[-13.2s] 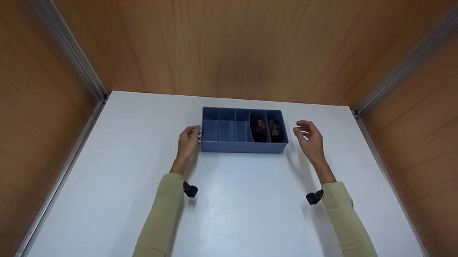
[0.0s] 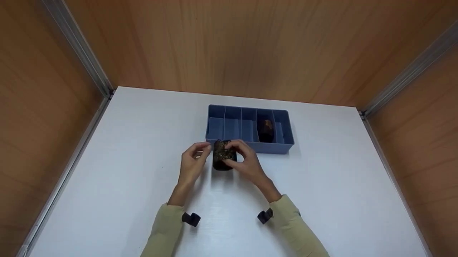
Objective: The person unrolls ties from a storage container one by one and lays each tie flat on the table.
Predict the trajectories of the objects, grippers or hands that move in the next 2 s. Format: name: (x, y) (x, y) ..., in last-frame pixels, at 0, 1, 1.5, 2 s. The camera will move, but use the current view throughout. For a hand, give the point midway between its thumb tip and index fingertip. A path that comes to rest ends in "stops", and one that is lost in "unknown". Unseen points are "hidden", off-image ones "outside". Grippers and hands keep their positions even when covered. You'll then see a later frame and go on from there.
dark tie with gold floral pattern: (224, 155) (207, 158) (200, 159) (192, 161)
left hand: (206, 146) (196, 154) (188, 156) (181, 158)
right hand: (221, 154) (203, 157) (195, 158) (185, 160)

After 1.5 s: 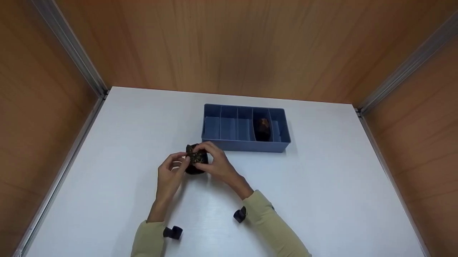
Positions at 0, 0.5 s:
right hand: (191, 158) (181, 160)

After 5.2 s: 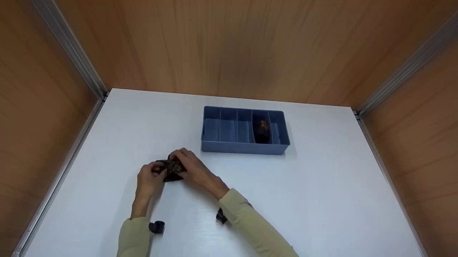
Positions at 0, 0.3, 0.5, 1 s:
right hand: (170, 165) (173, 165) (175, 165) (180, 165)

